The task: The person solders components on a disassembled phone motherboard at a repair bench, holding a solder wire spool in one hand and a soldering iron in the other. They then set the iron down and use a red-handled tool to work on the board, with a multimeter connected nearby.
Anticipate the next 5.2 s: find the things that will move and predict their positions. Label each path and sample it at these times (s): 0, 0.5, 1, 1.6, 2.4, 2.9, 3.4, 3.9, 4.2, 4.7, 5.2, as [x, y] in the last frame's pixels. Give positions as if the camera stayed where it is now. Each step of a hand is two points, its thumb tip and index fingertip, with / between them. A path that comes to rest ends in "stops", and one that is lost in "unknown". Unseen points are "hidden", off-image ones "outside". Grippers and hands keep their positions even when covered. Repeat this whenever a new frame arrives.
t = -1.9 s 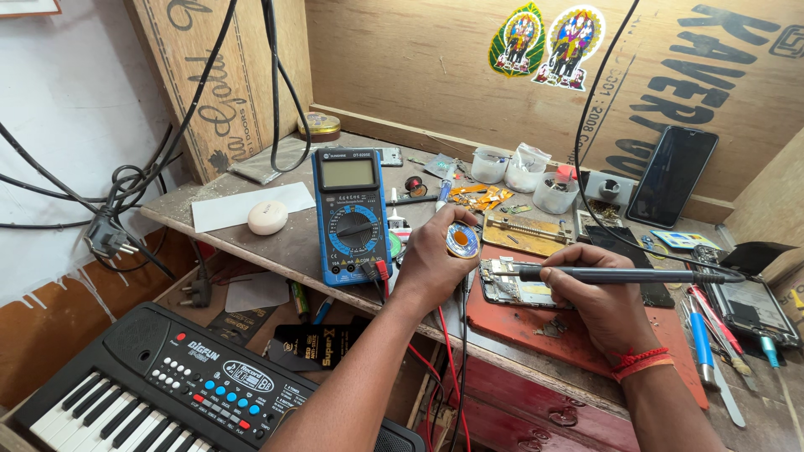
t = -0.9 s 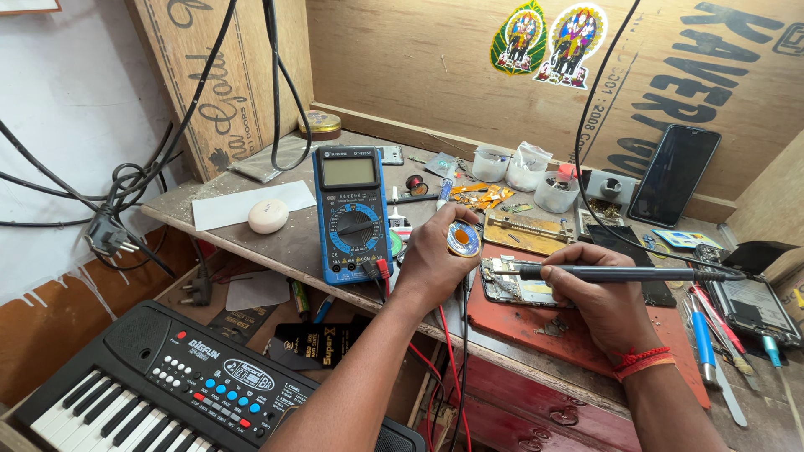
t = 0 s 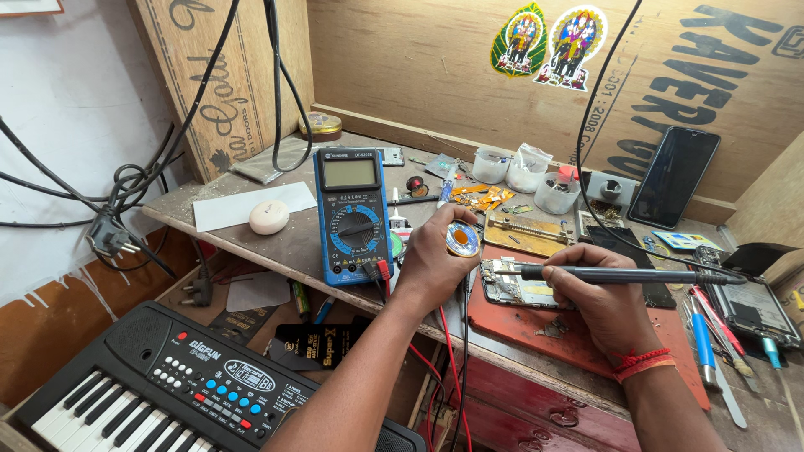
dark-handled soldering iron: [607, 275] [608, 275] [608, 275] [608, 275] [605, 274] [609, 274] [629, 271] [629, 269] [621, 270] [607, 278] [615, 271]
right hand: [548, 271]/[548, 269] [547, 273]/[547, 269] [548, 271]/[548, 268] [548, 271]/[548, 268] [546, 274]/[546, 269] [549, 271]/[549, 267] [573, 256]/[571, 255] [581, 250]/[573, 254] [570, 257]/[567, 258] [554, 277]/[556, 258] [569, 268]/[566, 254]

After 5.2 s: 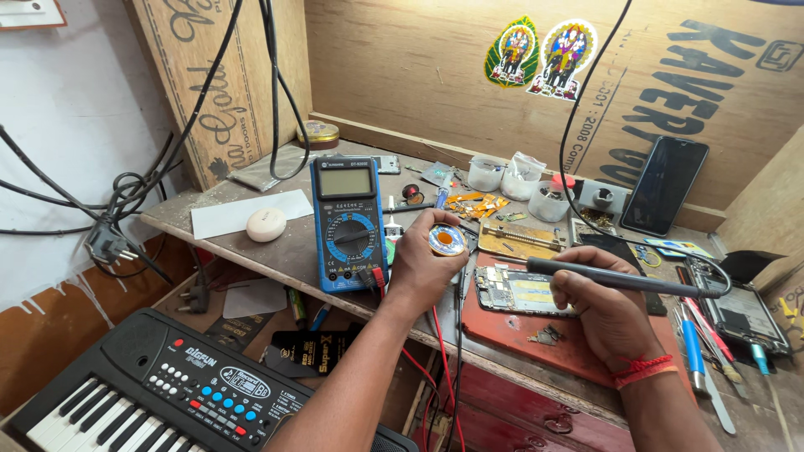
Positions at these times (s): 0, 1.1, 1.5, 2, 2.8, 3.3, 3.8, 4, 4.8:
solder wire spool: [446, 240] [448, 240] [447, 239] [436, 230] [425, 210] [431, 217] [441, 218] [449, 224] [445, 229]
dark-handled soldering iron: [608, 277] [612, 272] [609, 271] [625, 263] [621, 263] [625, 263] [632, 262] [634, 263] [618, 265]
left hand: [467, 252]/[455, 225] [468, 252]/[456, 224] [469, 252]/[455, 224] [454, 242]/[434, 207] [436, 218]/[415, 196] [444, 225]/[421, 198] [454, 226]/[438, 204] [460, 233]/[444, 210] [454, 237]/[445, 216]
right hand: [562, 275]/[559, 261] [593, 278]/[581, 252] [589, 272]/[579, 249] [611, 247]/[591, 245] [595, 260]/[585, 245] [600, 259]/[591, 243] [608, 254]/[598, 238] [610, 252]/[604, 241] [574, 255]/[571, 249]

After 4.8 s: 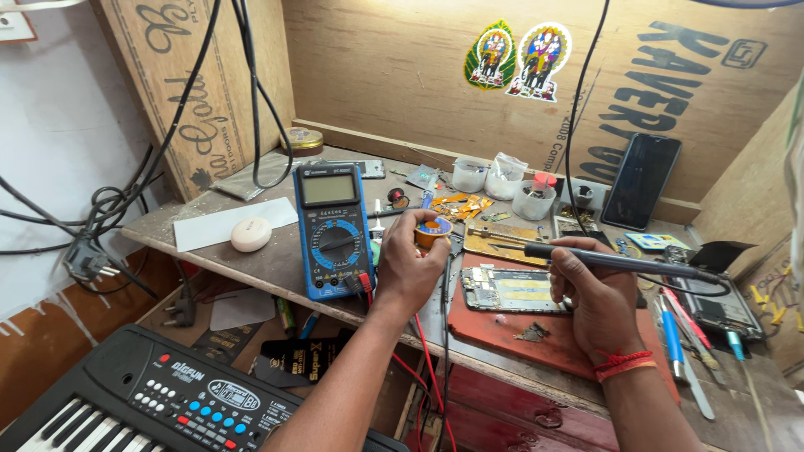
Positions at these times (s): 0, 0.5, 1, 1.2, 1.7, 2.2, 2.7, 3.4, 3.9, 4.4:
solder wire spool: [431, 231] [430, 228] [433, 232] [423, 229] [417, 222] [439, 194] [451, 207] stops
dark-handled soldering iron: [601, 260] [603, 258] [602, 262] [602, 262] [598, 262] [606, 270] [580, 262] [562, 263] [543, 247] [584, 225]
left hand: [441, 239]/[431, 219] [441, 236]/[427, 215] [442, 245]/[420, 210] [437, 238]/[410, 212] [424, 231]/[406, 198] [444, 203]/[439, 177] [455, 215]/[455, 191] [467, 265]/[450, 236] [480, 219]/[476, 219] [469, 217]/[465, 220]
right hand: [558, 252]/[555, 246] [560, 251]/[557, 243] [561, 252]/[555, 244] [562, 252]/[556, 244] [557, 253]/[550, 246] [564, 250]/[570, 244] [559, 255]/[556, 238] [553, 252]/[559, 249] [525, 234]/[542, 217] [564, 205]/[576, 189]

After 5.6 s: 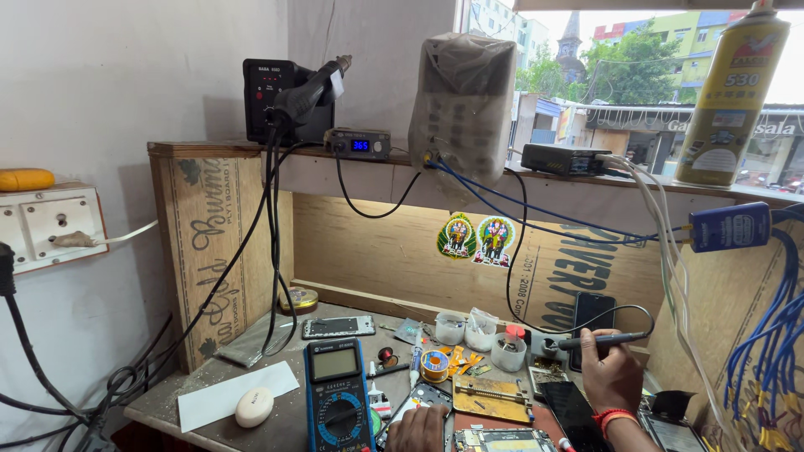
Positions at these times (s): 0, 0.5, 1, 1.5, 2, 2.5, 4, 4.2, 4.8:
dark-handled soldering iron: [590, 340] [575, 327] [567, 334] [567, 338] [565, 335] [559, 344] stops
red-handled precision screwdriver: [568, 448] [568, 448] [568, 448] [568, 448] [568, 448] [568, 448] [582, 451] [617, 434] [551, 421]
left hand: [456, 410]/[450, 396] [460, 413]/[450, 399] [480, 438]/[450, 402] [456, 405]/[452, 395] [484, 439]/[449, 402] [474, 447]/[447, 407] outside/[444, 419] outside/[443, 418] outside/[442, 415]
right hand: [585, 330]/[593, 340] [564, 326]/[577, 329] [558, 335]/[567, 334] [563, 339]/[570, 337] [563, 337]/[566, 329] [561, 356]/[568, 333] outside/[597, 446] [613, 442]/[614, 426] [538, 415]/[540, 411]

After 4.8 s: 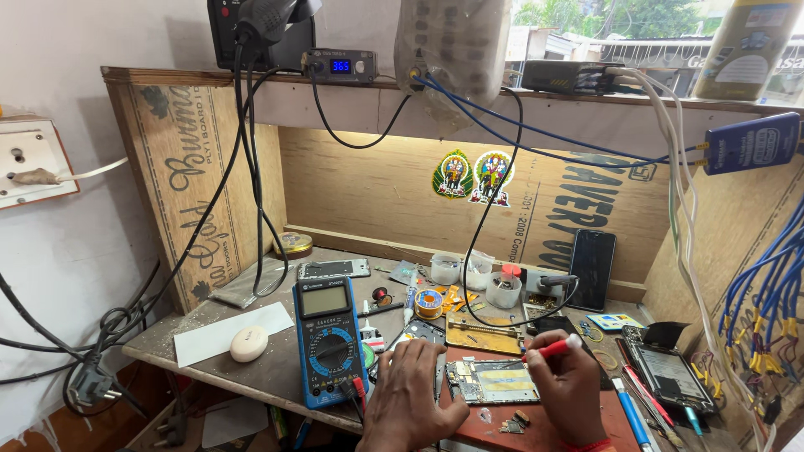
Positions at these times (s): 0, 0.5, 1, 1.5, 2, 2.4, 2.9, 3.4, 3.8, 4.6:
red-handled precision screwdriver: [543, 353] [526, 348] [555, 376] [533, 359] [535, 352] [512, 353] [501, 353] stops
left hand: [457, 396]/[437, 350] [436, 377]/[432, 376] [437, 375]/[420, 357] [440, 390]/[431, 372] [451, 401]/[435, 361] [455, 401]/[439, 356] [458, 395]/[440, 354] stops
right hand: [531, 348]/[533, 345] [522, 343]/[506, 344] [574, 325]/[556, 359] [520, 345]/[513, 361] [520, 347]/[510, 347] [505, 354]/[501, 348] stops

